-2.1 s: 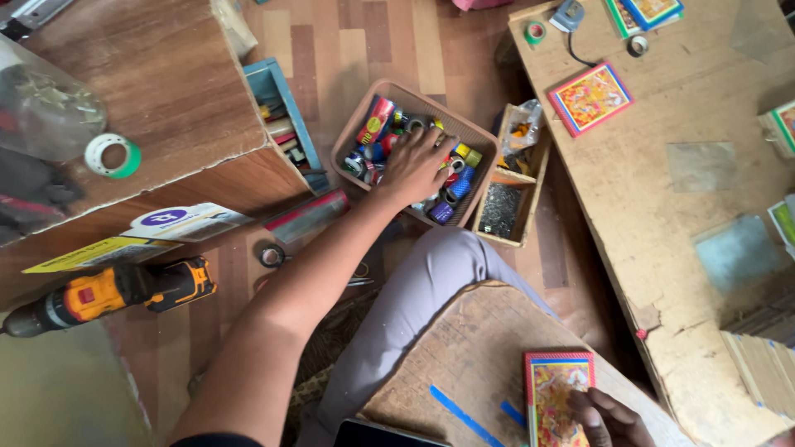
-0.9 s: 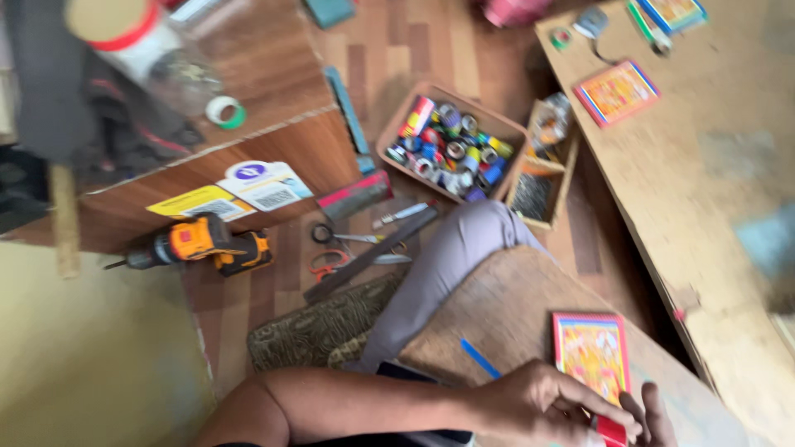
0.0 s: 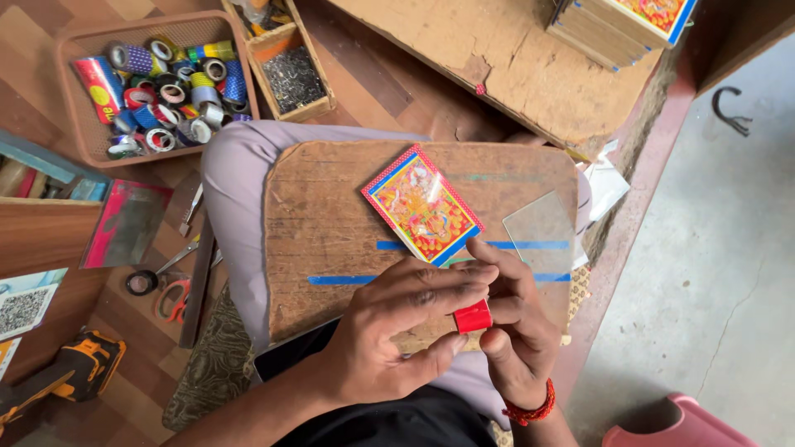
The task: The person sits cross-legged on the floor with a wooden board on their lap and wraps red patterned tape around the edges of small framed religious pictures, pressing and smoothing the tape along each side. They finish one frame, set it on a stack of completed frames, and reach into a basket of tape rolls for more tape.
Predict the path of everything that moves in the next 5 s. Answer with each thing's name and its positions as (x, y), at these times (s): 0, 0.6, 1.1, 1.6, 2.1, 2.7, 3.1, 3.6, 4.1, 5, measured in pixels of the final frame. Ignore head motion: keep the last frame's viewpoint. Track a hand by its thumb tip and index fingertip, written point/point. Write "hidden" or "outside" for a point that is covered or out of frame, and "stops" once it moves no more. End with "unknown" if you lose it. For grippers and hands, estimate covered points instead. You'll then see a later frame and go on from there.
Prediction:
red tape roll: (472, 317) (465, 332) (462, 356) (464, 330) (443, 314) (412, 307) (431, 298) (433, 292) (435, 292) (427, 291)
left hand: (456, 339)/(479, 293) (450, 358)/(469, 305) (447, 337)/(468, 310) (428, 340)/(418, 330) (431, 321)/(412, 314) (386, 274)/(378, 280) (381, 216)/(363, 219) (386, 209)/(367, 212) (389, 208)/(368, 213) (417, 264)/(376, 177)
right hand: (489, 340)/(466, 320) (471, 356)/(465, 337) (493, 358)/(474, 351) (479, 308)/(463, 337) (460, 296)/(437, 316) (405, 307)/(415, 303) (426, 307)/(422, 270) (426, 299)/(423, 259) (427, 298)/(424, 259) (422, 297)/(416, 260)

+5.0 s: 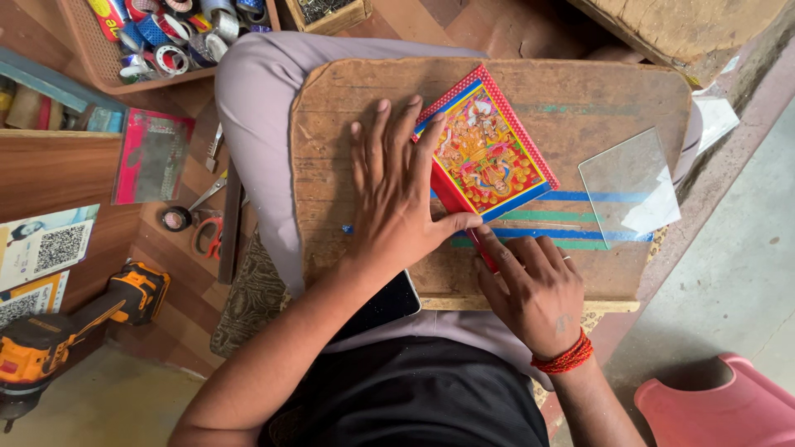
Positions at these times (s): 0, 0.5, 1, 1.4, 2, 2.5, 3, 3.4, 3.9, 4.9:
small framed religious picture: (484, 147) (475, 149) (478, 154) (495, 161) (479, 227) (455, 241) (447, 226) (479, 247) (476, 231) (502, 228)
red tape roll: (489, 261) (482, 263) (482, 263) (478, 254) (473, 347) (467, 350) (462, 328) (482, 340) (484, 328) (461, 288)
left hand: (478, 227)/(434, 116) (428, 163)/(425, 91) (484, 205)/(451, 108) (500, 231)/(439, 93) (424, 169)/(436, 76) (429, 185)/(440, 165) (418, 167)/(418, 144) (472, 211)/(447, 160) (465, 181)/(444, 147) (431, 275)/(461, 259)
right hand: (481, 266)/(479, 223) (472, 239)/(505, 201) (463, 215)/(498, 136) (478, 235)/(527, 153) (505, 322)/(475, 236) (480, 243)/(490, 233) (476, 317)/(484, 272) (529, 216)/(550, 262) (488, 296)/(526, 292) (539, 253)/(535, 235)

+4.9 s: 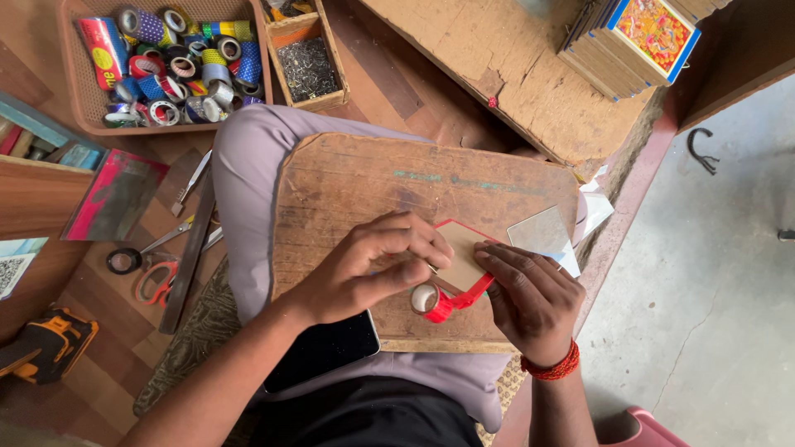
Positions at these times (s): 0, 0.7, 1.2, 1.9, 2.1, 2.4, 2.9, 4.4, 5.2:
small framed religious picture: (460, 257) (454, 227) (446, 214) (452, 257) (452, 258) (455, 263) (458, 262) (429, 277) (453, 234)
red tape roll: (430, 302) (449, 256) (471, 243) (366, 137) (360, 142) (361, 153) (369, 196) (401, 186) (359, 161)
left hand: (419, 273)/(435, 271) (449, 282)/(446, 273) (477, 271)/(467, 247) (446, 193)/(386, 80) (446, 191)/(374, 80) (445, 199)/(371, 89) (456, 203)/(369, 114) (461, 218)/(418, 118) (430, 200)/(373, 113)
right hand: (486, 271)/(484, 255) (474, 271)/(487, 263) (471, 280)/(486, 274) (468, 284)/(478, 279) (467, 284)/(476, 281) (470, 292)/(480, 284) (470, 291)/(478, 286) (454, 259)/(470, 192) (440, 237)/(435, 219)

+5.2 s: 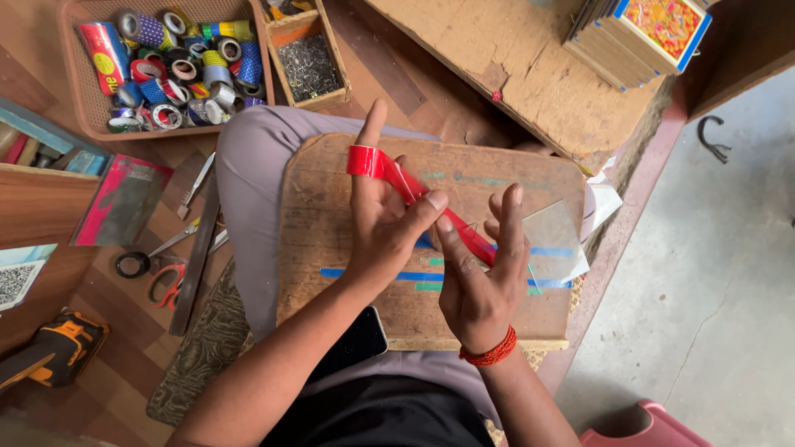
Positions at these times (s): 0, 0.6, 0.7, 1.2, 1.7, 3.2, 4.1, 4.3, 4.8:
small framed religious picture: (462, 233) (447, 255) (450, 259) (427, 265) (397, 243) (401, 246) (414, 242) stops
red tape roll: (365, 161) (359, 184) (351, 186) (336, 178) (315, 160) (314, 163) (302, 155) stops
small clear glass pane: (554, 243) (549, 252) (549, 250) (522, 215) (408, 210) (436, 152) (468, 187) (456, 193) (413, 201)
left hand: (438, 199)/(378, 112) (431, 225)/(381, 132) (434, 233)/(368, 133) (428, 259)/(339, 114) (401, 238)/(307, 100) (411, 237)/(304, 100) (411, 232)/(298, 120) (410, 230)/(302, 119) (404, 223)/(305, 116)
right hand: (448, 237)/(444, 219) (541, 270)/(578, 238) (535, 275)/(578, 236) (573, 225)/(568, 227) (421, 231)/(428, 227) (448, 166)/(486, 132) (484, 196)/(510, 160) (477, 201)/(500, 167) (468, 192)/(461, 177)

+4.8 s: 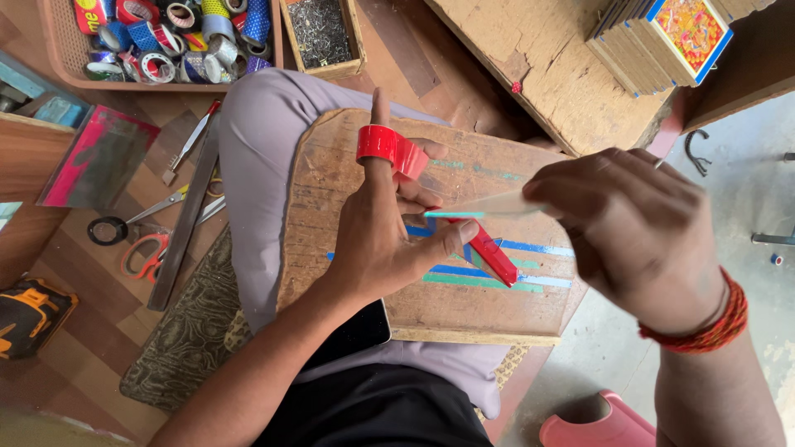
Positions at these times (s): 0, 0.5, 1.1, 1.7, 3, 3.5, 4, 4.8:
small framed religious picture: (484, 252) (487, 250) (496, 252) (507, 247) (485, 287) (479, 294) (471, 275) (444, 273)
red tape roll: (378, 144) (376, 144) (371, 145) (358, 160) (371, 189) stops
small clear glass pane: (491, 207) (606, 241) (581, 237) (533, 214) (519, 212) stops
left hand: (470, 227)/(372, 101) (477, 228)/(383, 101) (481, 234)/(398, 108) (491, 235)/(395, 114) (472, 311)/(495, 294) (461, 327)/(489, 314) (449, 308)/(451, 306) (419, 307)/(428, 304)
right hand: (555, 205)/(562, 192) (606, 243)/(652, 222) (599, 244)/(638, 220) (565, 218)/(596, 182) (486, 313)/(505, 303) (487, 333)/(511, 322) (480, 306)/(494, 305) (458, 322)/(482, 313)

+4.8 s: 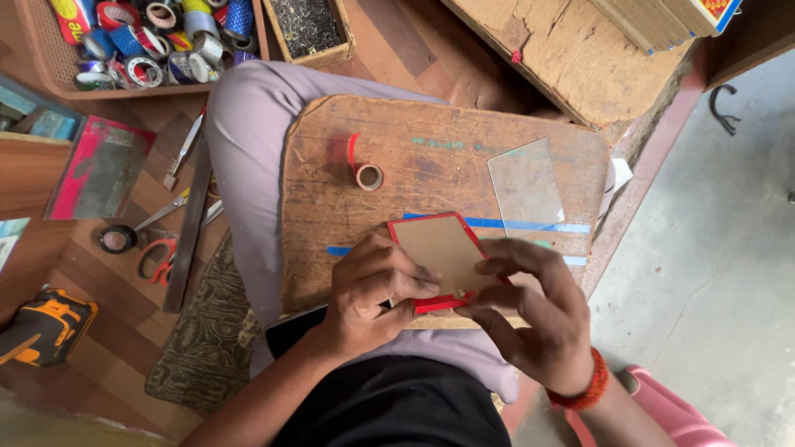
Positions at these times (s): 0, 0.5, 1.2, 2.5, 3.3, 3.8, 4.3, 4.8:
small framed religious picture: (442, 258) (447, 268) (480, 255) (478, 251) (481, 274) (472, 261) (441, 247) (440, 242)
left hand: (420, 295)/(427, 292) (438, 305)/(432, 298) (470, 305)/(482, 278) (445, 282)/(456, 268) (488, 285)/(486, 267) (468, 253)/(474, 234) (433, 299)/(428, 289) (427, 289)/(420, 277)
right hand: (461, 309)/(484, 298) (465, 306)/(494, 325) (485, 296)/(519, 291) (476, 293)/(490, 288) (475, 300)/(487, 296) (478, 306)/(487, 294) (459, 296)/(490, 305) (455, 290)/(478, 298)

